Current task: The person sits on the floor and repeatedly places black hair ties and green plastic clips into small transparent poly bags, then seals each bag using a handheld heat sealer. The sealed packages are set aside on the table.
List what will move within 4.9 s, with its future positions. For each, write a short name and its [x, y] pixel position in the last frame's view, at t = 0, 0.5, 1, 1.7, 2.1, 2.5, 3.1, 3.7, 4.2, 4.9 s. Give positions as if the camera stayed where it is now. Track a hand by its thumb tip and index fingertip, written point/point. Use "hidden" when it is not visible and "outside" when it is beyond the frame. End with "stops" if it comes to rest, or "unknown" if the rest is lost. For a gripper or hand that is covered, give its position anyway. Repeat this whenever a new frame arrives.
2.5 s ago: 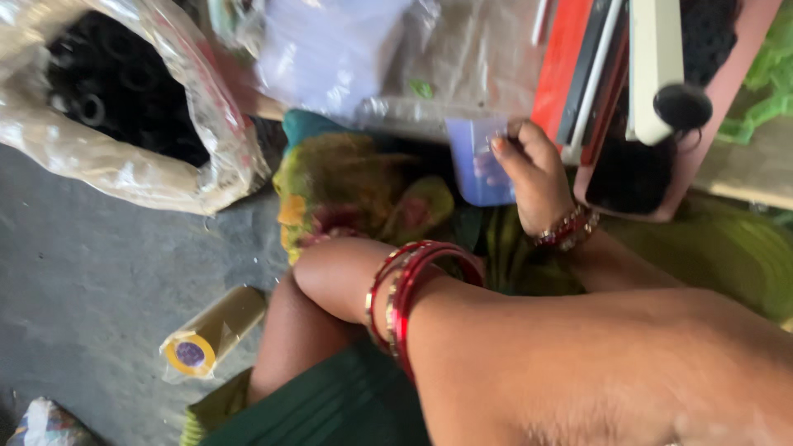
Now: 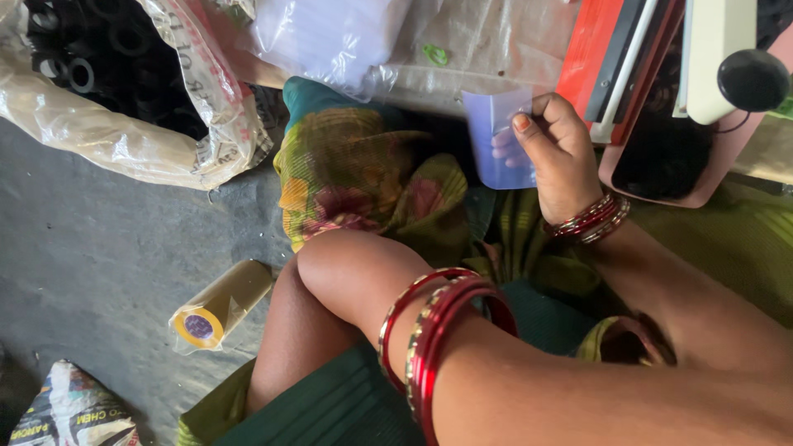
small transparent poly bag: [502, 139] [505, 136] [512, 160] [571, 95] [530, 60] [534, 61] [560, 91] [586, 40] [591, 32] [496, 8]
right hand: [520, 119]/[518, 119] [528, 117]/[525, 115] [534, 125]/[525, 120] [633, 60]/[622, 56] [605, 66]/[639, 32] [549, 102]/[581, 60] [591, 85]/[612, 60] [584, 97]/[612, 27] [585, 77]/[601, 67] outside

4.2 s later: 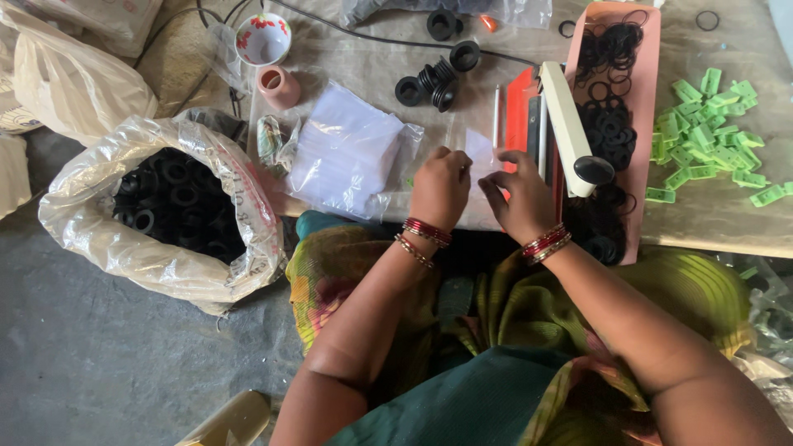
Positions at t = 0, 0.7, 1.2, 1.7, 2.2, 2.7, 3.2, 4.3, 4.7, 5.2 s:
small transparent poly bag: [478, 157] [422, 149] [416, 137] [429, 145] [417, 127] [417, 133] [462, 175] [466, 158] [478, 193] [488, 196]
black rubber grommet: [465, 56] [465, 56] [465, 56] [452, 53] [439, 38] [460, 87] [475, 198] [488, 193] [477, 187] [486, 191]
bunch of black rubber grommets: [428, 87] [410, 91] [466, 116] [446, 129] stops
left hand: [456, 166]/[458, 163] [389, 152]/[393, 140] [383, 146]/[387, 133] [391, 148]/[395, 135] [382, 140]/[385, 128] [390, 136]/[391, 126] [448, 157]/[446, 154] [488, 180]/[486, 173] [479, 178]/[473, 173] [465, 184]/[470, 180]
right hand: [484, 181]/[492, 175] [413, 101]/[421, 68] [445, 135]/[452, 112] [450, 79]/[457, 61] [452, 68]/[457, 51] [470, 91]/[477, 65] [517, 187]/[516, 169] [494, 188]/[507, 185] [490, 188]/[504, 176] [506, 186]/[519, 173]

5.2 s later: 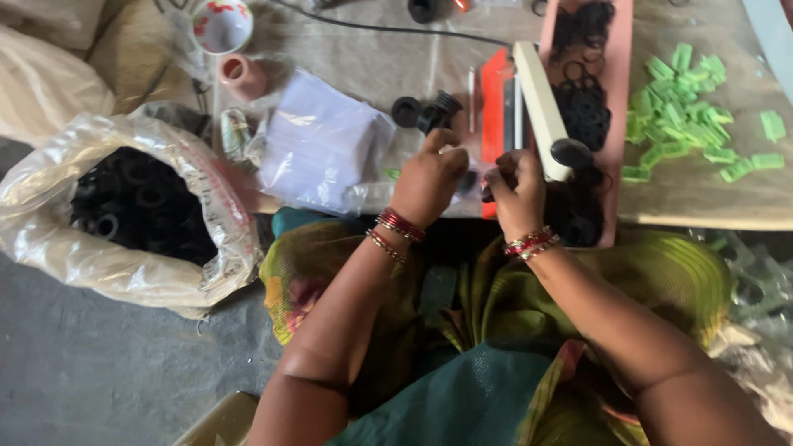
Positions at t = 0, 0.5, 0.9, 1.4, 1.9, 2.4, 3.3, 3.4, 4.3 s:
small transparent poly bag: [470, 183] [465, 179] [476, 161] [487, 157] [487, 158] [483, 161] [492, 152] [493, 152] [486, 170]
black rubber grommet: [467, 181] [499, 175] [512, 162] [509, 153] [501, 151] [497, 148] hidden hidden hidden
left hand: [446, 173]/[451, 169] [460, 174]/[461, 156] [462, 157]/[472, 140] [469, 156]/[479, 140] [470, 156]/[481, 141] [467, 160]/[482, 144] [475, 148]/[483, 141] [477, 146]/[482, 144] [473, 165]/[484, 157]
right hand: [487, 172]/[499, 159] [550, 186]/[556, 182] [552, 209]/[556, 204] [565, 204]/[574, 197] [563, 172]/[562, 166] [563, 145]/[564, 145] [566, 78]/[568, 81] [565, 75]/[566, 76] [605, 156]/[607, 155]

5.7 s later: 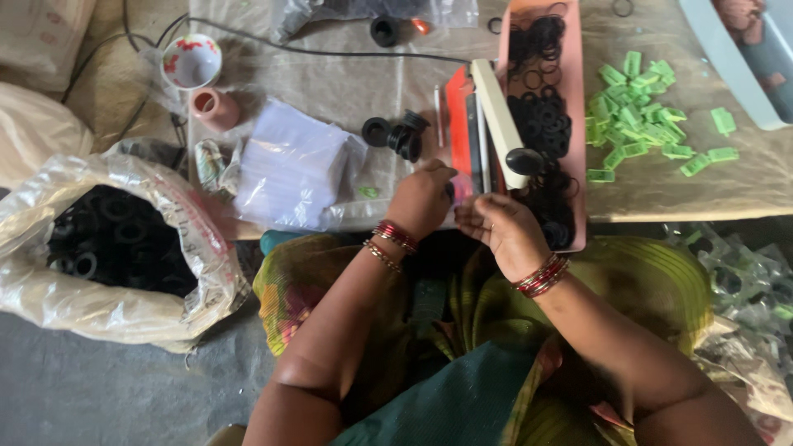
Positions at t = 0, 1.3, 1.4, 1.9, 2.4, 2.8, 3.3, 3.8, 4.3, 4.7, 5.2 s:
small transparent poly bag: [460, 190] [441, 168] [440, 169] [446, 167] [447, 171] [446, 173] [449, 181] [440, 188] stops
black rubber grommet: [449, 192] [436, 173] [433, 175] [437, 174] [437, 175] [438, 176] hidden hidden hidden hidden [406, 203]
green plastic clips: hidden hidden hidden [591, 174] [599, 164] [599, 171] [644, 109] [439, 185] [430, 181] [434, 188] [426, 191]
left hand: [441, 186]/[453, 173] [423, 169]/[433, 155] [423, 170]/[433, 155] [429, 166]/[438, 153] [431, 170]/[440, 156] [429, 172]/[439, 159] [427, 177]/[440, 165] [427, 186]/[437, 172] [426, 184]/[435, 167] [440, 196]/[445, 180] [390, 183]/[408, 164]
right hand: [485, 202]/[472, 204] [618, 167]/[603, 155] [612, 168]/[606, 153] [593, 182]/[589, 164] [605, 176]/[602, 156] [613, 181]/[606, 166] [640, 140]/[665, 115] [441, 195]/[446, 189] [443, 197]/[443, 195] [442, 202]/[449, 188] [457, 206]/[445, 180]

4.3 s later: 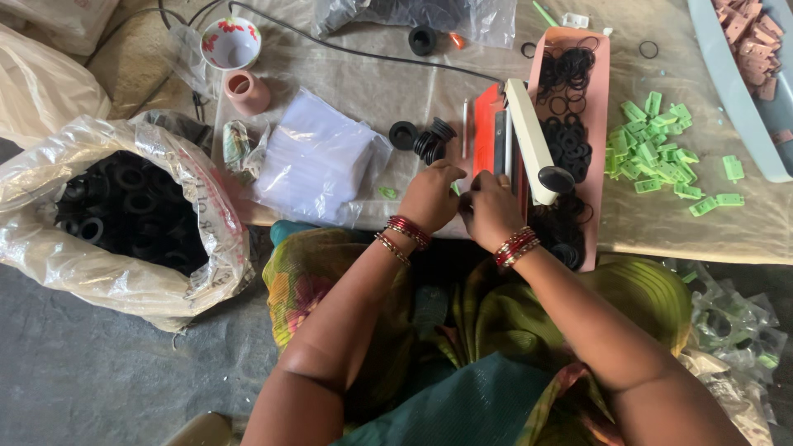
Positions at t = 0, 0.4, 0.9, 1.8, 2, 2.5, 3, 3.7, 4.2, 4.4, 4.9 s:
small transparent poly bag: [460, 195] [465, 200] [468, 195] [445, 218] [466, 213] [479, 190] [478, 190] [472, 184] stops
black rubber grommet: hidden hidden [437, 204] [417, 216] [439, 211] [460, 190] [461, 190] [459, 186] [462, 186] stops
green plastic clips: [456, 188] [460, 195] [458, 195] [448, 224] [469, 215] [489, 193] stops
red and cream heat sealer: [508, 151] [508, 151] [508, 151] [508, 151] [508, 151] [508, 151] [508, 151] [495, 163] stops
left hand: [453, 190]/[464, 175] [467, 203]/[472, 189] [425, 184]/[439, 168] [433, 216]/[434, 202] [450, 205]/[449, 198] [466, 188]/[451, 185] [469, 188]/[453, 187] [471, 190]/[457, 184] [461, 183]/[452, 182] stops
right hand: [466, 205]/[466, 204] [464, 210]/[472, 197] [490, 212]/[482, 186] [487, 227]/[481, 208] [505, 220]/[498, 218] [515, 202]/[520, 192] [587, 109]/[557, 95] [507, 186]/[533, 155] [507, 187]/[528, 157] stops

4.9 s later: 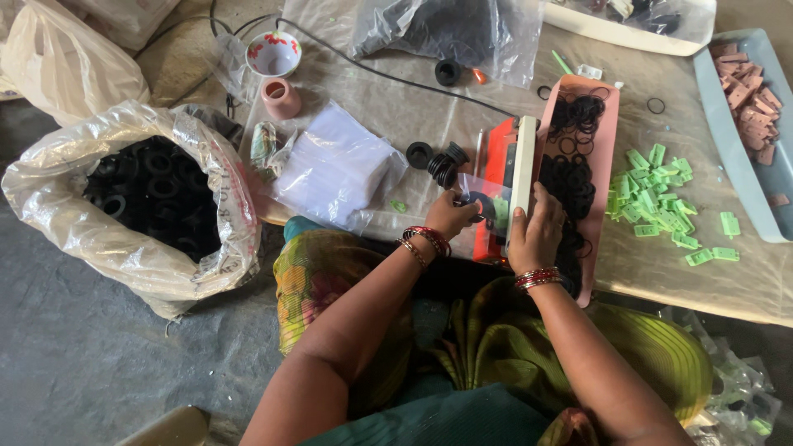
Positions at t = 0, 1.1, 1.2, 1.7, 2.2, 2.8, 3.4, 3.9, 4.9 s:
small transparent poly bag: [483, 203] [493, 216] [494, 218] [524, 232] [549, 231] [590, 239] hidden hidden hidden
black rubber grommet: [478, 206] [482, 220] [485, 219] [507, 230] [534, 230] [567, 231] hidden hidden hidden
green plastic clips: [501, 213] [512, 224] [513, 226] [531, 239] [554, 240] [599, 249] hidden hidden hidden
red and cream heat sealer: [508, 190] [534, 183] stops
left hand: [477, 206]/[466, 204] [484, 216]/[483, 215] [486, 219]/[484, 217] [504, 222]/[501, 219] [525, 222]/[522, 216] [540, 231]/[540, 220] [513, 221]/[514, 217] [483, 193]/[480, 188] [346, 187]/[340, 184]
right hand: [518, 210]/[537, 185] [598, 167]/[592, 157] [597, 177]/[590, 171] [569, 219]/[553, 212] [580, 237]/[577, 234] [626, 240]/[625, 235] [748, 248]/[760, 245] [475, 298]/[485, 285] [426, 215]/[427, 206]

